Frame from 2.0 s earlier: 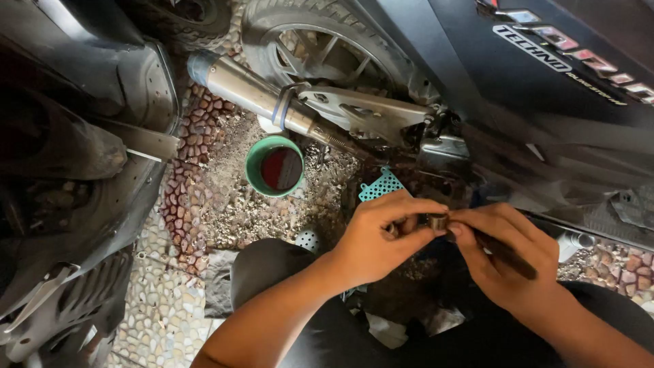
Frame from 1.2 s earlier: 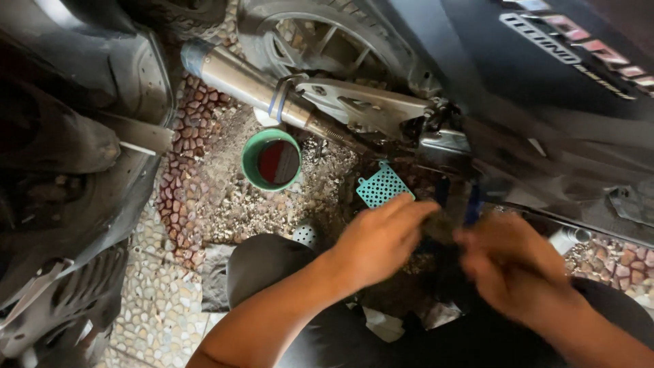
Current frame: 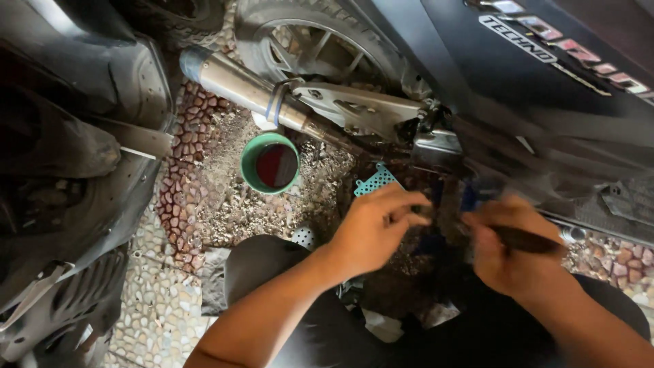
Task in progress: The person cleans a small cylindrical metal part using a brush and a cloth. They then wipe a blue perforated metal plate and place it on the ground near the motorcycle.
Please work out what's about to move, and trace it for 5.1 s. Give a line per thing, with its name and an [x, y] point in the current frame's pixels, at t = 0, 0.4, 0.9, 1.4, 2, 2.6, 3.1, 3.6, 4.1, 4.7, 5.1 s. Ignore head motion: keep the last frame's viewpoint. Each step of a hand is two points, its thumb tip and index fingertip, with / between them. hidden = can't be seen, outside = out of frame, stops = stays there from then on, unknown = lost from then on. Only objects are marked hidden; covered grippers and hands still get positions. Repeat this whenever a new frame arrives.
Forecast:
dark-handled cleaning brush: [506, 235] [497, 212] [481, 220] [506, 210] [524, 261] [536, 271] [497, 212] [501, 231] [513, 222] [512, 229] [485, 257]
small cylindrical metal roller: [422, 212] [420, 211] [435, 221] [422, 209] [430, 221] [440, 226] [435, 234] [439, 233] [427, 219] [420, 205] [421, 202]
left hand: [409, 219]/[429, 204] [418, 226]/[423, 207] [432, 233]/[437, 206] [427, 226]/[433, 201] [430, 232]/[438, 209] [431, 236]/[444, 214] [426, 238]/[446, 219] [430, 236]/[446, 214] [427, 231]/[431, 206] [416, 212]/[425, 198] [416, 211]/[423, 195]
right hand: [478, 223]/[482, 214] [476, 208]/[483, 204] [452, 224]/[438, 226] [492, 209]/[481, 192] [496, 262]/[495, 233] [509, 254]/[503, 241] [478, 213]/[458, 222] [451, 237]/[446, 224] [487, 209]/[476, 201] [493, 227]/[502, 212] [454, 259]/[451, 243]

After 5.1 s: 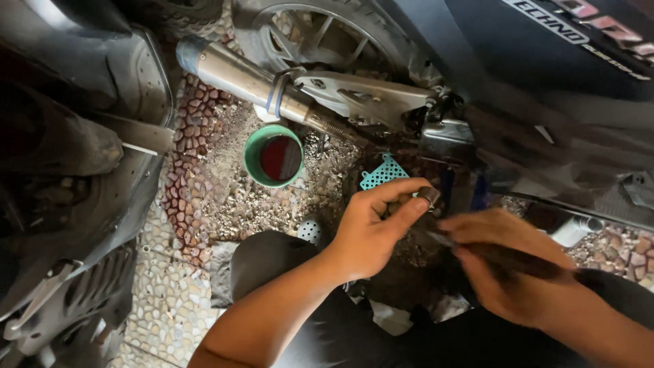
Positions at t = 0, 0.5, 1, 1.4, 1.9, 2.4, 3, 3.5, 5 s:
dark-handled cleaning brush: [496, 255] [545, 247] [482, 240] [488, 200] [494, 219] [532, 273] [557, 240] [510, 227] [535, 291]
small cylindrical metal roller: [428, 195] [435, 202] [428, 194] [451, 224] [448, 233] [439, 216] [435, 217] [447, 224] [433, 219]
handful of metal rollers and a bolt: [396, 217] [398, 212] [395, 225] [393, 236] hidden hidden hidden [392, 237] hidden
left hand: [423, 205]/[431, 188] [430, 214]/[438, 197] [422, 204]/[430, 188] [441, 234]/[455, 208] [435, 235]/[453, 216] [435, 227]/[442, 203] [427, 226]/[438, 204] [430, 229]/[436, 198] [405, 226]/[443, 206]
right hand: [462, 255]/[459, 239] [547, 248]/[558, 231] [462, 250]/[457, 225] [485, 219]/[466, 208] [452, 249]/[456, 225] [539, 315]/[524, 271] [524, 221]/[510, 222] [459, 237]/[448, 214] [502, 255]/[523, 235]

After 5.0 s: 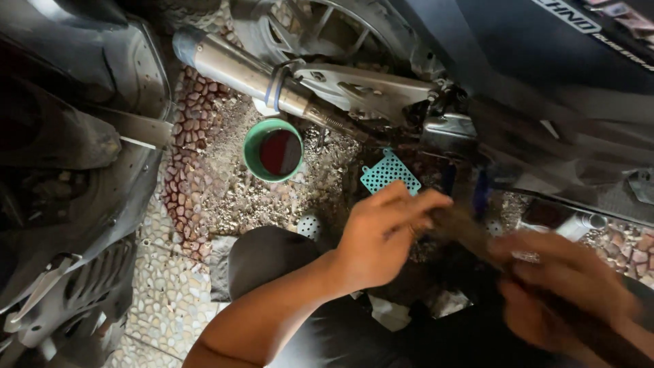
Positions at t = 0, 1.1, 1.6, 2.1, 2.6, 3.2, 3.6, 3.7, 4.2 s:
dark-handled cleaning brush: [536, 288] [514, 233] [497, 253] [551, 265] [542, 275] [537, 290] [537, 241] [516, 245] [512, 243]
small cylindrical metal roller: [433, 215] [460, 211] [449, 213] [446, 204] [441, 206] [437, 205] [442, 208] [444, 215] [457, 216]
left hand: [405, 222]/[444, 202] [440, 221]/[447, 197] [435, 217]/[452, 203] [435, 211]/[450, 196] [432, 215]/[449, 202] [421, 204]/[444, 196] [423, 205]/[449, 201] [427, 210]/[454, 203] [433, 212]/[453, 209]
right hand: [503, 251]/[525, 231] [466, 232]/[469, 207] [459, 224]/[473, 209] [530, 289]/[542, 300] [520, 267]/[521, 253] [512, 293]/[510, 257] [506, 219]/[513, 224] [472, 233]/[477, 206] [457, 231]/[463, 198]

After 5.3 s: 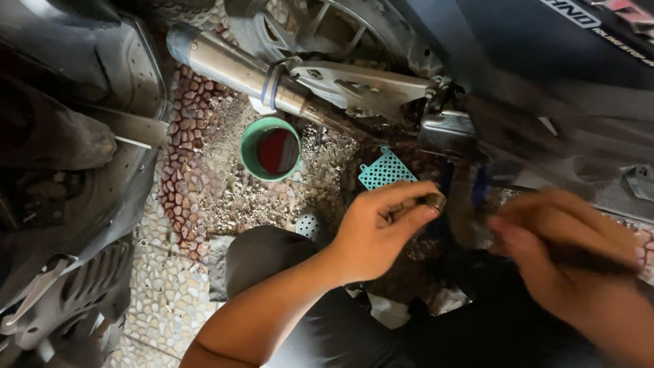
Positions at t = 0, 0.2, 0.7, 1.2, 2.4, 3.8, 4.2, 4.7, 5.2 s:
dark-handled cleaning brush: [557, 251] [554, 250] [556, 274] [547, 235] [529, 287] [506, 210] [538, 274] [536, 240] [509, 213]
small cylindrical metal roller: [434, 201] [436, 206] [444, 219] [448, 214] [440, 207] [448, 218] [428, 207] [438, 210] [448, 226]
handful of metal rollers and a bolt: [392, 215] hidden hidden hidden hidden hidden hidden [391, 210] [395, 229]
left hand: [434, 217]/[439, 193] [434, 221]/[440, 196] [438, 226]/[446, 204] [441, 226]/[456, 198] [434, 217]/[443, 199] [439, 227]/[447, 203] [435, 221]/[436, 196] [436, 228]/[442, 205] [442, 237]/[456, 212]
right hand: [506, 242]/[504, 226] [537, 242]/[528, 242] [536, 227]/[536, 229] [520, 213]/[512, 215] [492, 270]/[497, 242] [469, 228]/[458, 212] [518, 263]/[512, 245] [499, 238]/[508, 236] [462, 230]/[448, 219]

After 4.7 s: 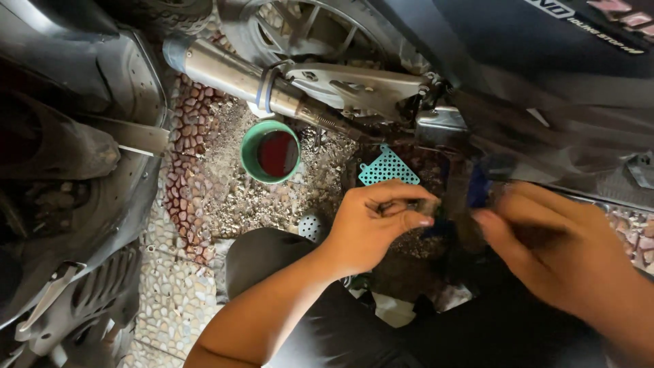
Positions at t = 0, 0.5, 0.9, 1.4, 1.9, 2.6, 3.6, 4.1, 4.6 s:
dark-handled cleaning brush: [526, 233] [500, 208] [503, 210] [537, 248] [486, 237] [534, 252] [502, 248] [527, 269] [520, 273]
small cylindrical metal roller: [428, 208] [438, 222] [434, 215] [420, 204] [414, 197] [423, 202] [437, 229] [434, 209] [423, 199]
handful of metal rollers and a bolt: [382, 209] [385, 227] hidden hidden hidden hidden hidden hidden hidden
left hand: [427, 225]/[432, 202] [432, 234]/[444, 208] [426, 224]/[435, 200] [422, 216]/[428, 192] [411, 210]/[421, 191] [413, 216]/[421, 203] [417, 225]/[441, 217] [416, 209]/[438, 204] [410, 202]/[431, 197]
right hand: [490, 233]/[499, 230] [454, 226]/[440, 215] [463, 211]/[453, 198] [511, 222]/[503, 214] [462, 244]/[461, 226] [507, 228]/[481, 196] [455, 227]/[452, 204] [527, 270]/[515, 243] [498, 274]/[495, 256]

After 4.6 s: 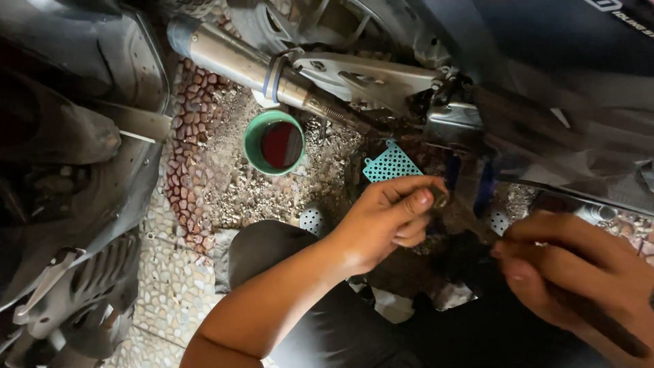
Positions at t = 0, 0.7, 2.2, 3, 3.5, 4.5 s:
dark-handled cleaning brush: [536, 278] [520, 251] [545, 244] [578, 222] [508, 214] [510, 241]
small cylindrical metal roller: [437, 197] [457, 232] [451, 209] [435, 185] [455, 207] [451, 206]
left hand: [425, 200]/[445, 195] [438, 220]/[463, 219] [441, 218]/[452, 191] [430, 197]/[439, 172] [442, 217]/[455, 190] [389, 152]/[473, 167]
right hand: [513, 277]/[510, 260] [475, 241]/[462, 201] [547, 270]/[543, 256] [531, 189]/[514, 195] [468, 219]/[464, 194] [463, 221]/[466, 192]

